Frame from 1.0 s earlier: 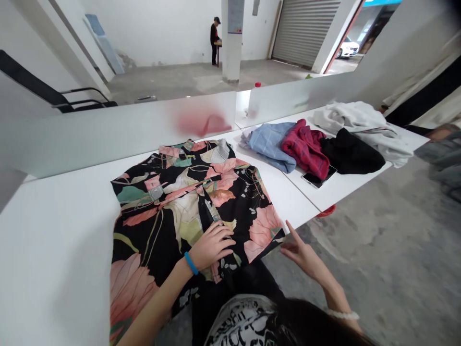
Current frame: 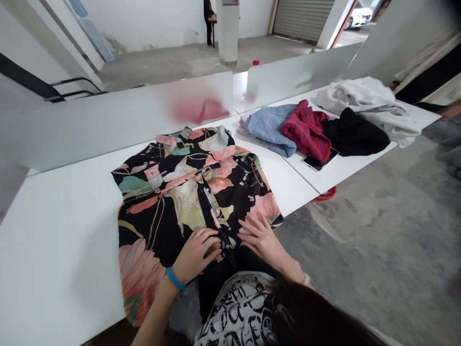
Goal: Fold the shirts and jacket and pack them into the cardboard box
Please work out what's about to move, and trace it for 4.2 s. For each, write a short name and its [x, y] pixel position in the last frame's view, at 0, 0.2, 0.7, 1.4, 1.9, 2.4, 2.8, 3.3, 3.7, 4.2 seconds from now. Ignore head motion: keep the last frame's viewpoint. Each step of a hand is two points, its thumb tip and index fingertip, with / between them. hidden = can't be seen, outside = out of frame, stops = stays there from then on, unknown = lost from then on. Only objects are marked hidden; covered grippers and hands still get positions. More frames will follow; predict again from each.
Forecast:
left hand: [220, 250]/[222, 241] [226, 239]/[231, 229] [206, 222]/[212, 220] [208, 235]/[214, 233] [201, 222]/[206, 222] [199, 221]/[206, 220] [225, 258]/[225, 235] [199, 252]/[205, 242] [222, 264]/[231, 247] [166, 276]/[167, 256]
right hand: [244, 242]/[236, 236] [243, 238]/[234, 233] [268, 215]/[268, 202] [279, 211]/[279, 209] [287, 189]/[290, 189] [301, 184]/[295, 179] [266, 226]/[257, 208] [235, 249]/[224, 239] [230, 254]/[225, 252] [225, 239]/[216, 225]

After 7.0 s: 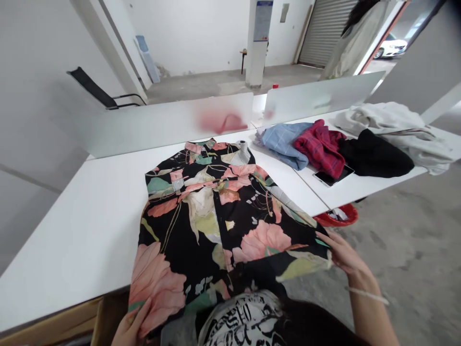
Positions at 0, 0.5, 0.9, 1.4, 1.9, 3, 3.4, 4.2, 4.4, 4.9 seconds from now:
black floral shirt: [215, 219] [210, 203] [205, 177] [203, 192] [204, 192] [204, 189] [205, 186] [204, 195] stops
right hand: [311, 231]/[311, 224] [289, 167]/[282, 169] [248, 138]/[239, 141] [233, 178]/[233, 168] [222, 168]/[219, 160] [225, 162]/[224, 156] [261, 154]/[258, 151] [264, 214]/[260, 203] [277, 215]/[269, 222] [277, 198]/[276, 197]

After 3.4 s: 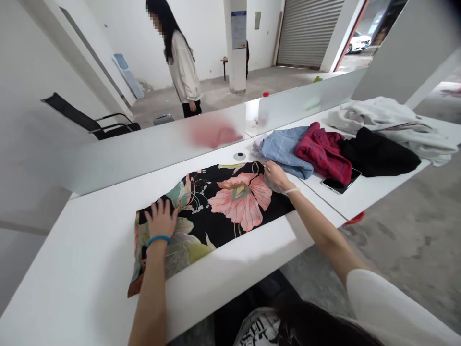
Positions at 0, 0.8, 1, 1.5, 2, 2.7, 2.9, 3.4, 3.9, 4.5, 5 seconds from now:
black floral shirt: [209, 211] [210, 227] [210, 227] [212, 226] [216, 224] [216, 223] [217, 222] [222, 221] [192, 218] [185, 233] [191, 242]
left hand: [177, 208]/[170, 200] [259, 262]/[250, 238] [278, 248]/[274, 230] [262, 227]/[264, 222] [218, 202]/[218, 191] [216, 197]/[210, 187] [222, 194]/[218, 183] [235, 194]/[230, 183] [130, 260]/[143, 241] [154, 226]/[152, 219] [169, 220]/[159, 214]
right hand: [264, 168]/[260, 165] [283, 244]/[275, 229] [298, 244]/[289, 250] [292, 220]/[290, 219] [294, 214]/[291, 210] [302, 218]/[299, 211] [303, 219]/[299, 211] [300, 209]/[296, 202] [175, 210]/[168, 217] [197, 255]/[191, 244] [232, 250]/[225, 232]

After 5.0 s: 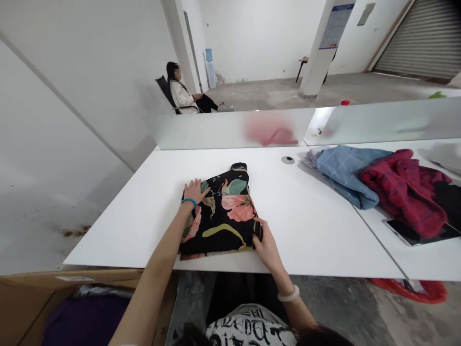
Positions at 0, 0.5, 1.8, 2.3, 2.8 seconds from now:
black floral shirt: [220, 213] [227, 220] [55, 328] outside hidden
left hand: [211, 188]/[204, 181] [209, 194]/[205, 193] outside unknown
right hand: [254, 233]/[253, 217] [262, 236]/[260, 218] [122, 269]/[114, 247] [117, 328]/[110, 333] [109, 304]/[105, 308]

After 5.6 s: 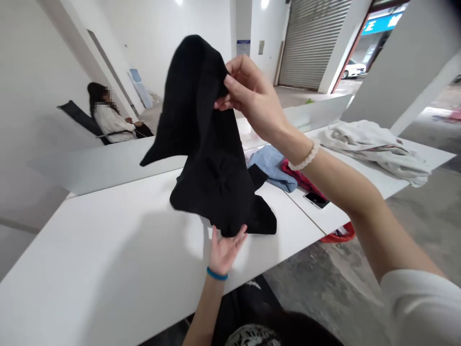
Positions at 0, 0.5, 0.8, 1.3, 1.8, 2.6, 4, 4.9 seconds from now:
black jacket with gold buttons: [212, 159] [179, 237] [191, 257] [180, 264] [158, 280] [167, 256] [169, 247] [169, 247]
right hand: [225, 75]/[230, 79] [265, 175]/[270, 183] [257, 212]/[256, 210] [186, 214]/[185, 201] [266, 161]/[260, 160] [206, 213]/[202, 204] [198, 255]/[197, 241] [199, 270]/[203, 244]

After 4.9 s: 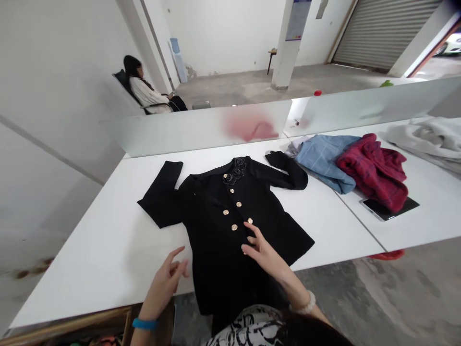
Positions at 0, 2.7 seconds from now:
left hand: [188, 255]/[186, 243] [169, 238]/[163, 225]
right hand: [243, 248]/[244, 224] [215, 182]/[215, 176]

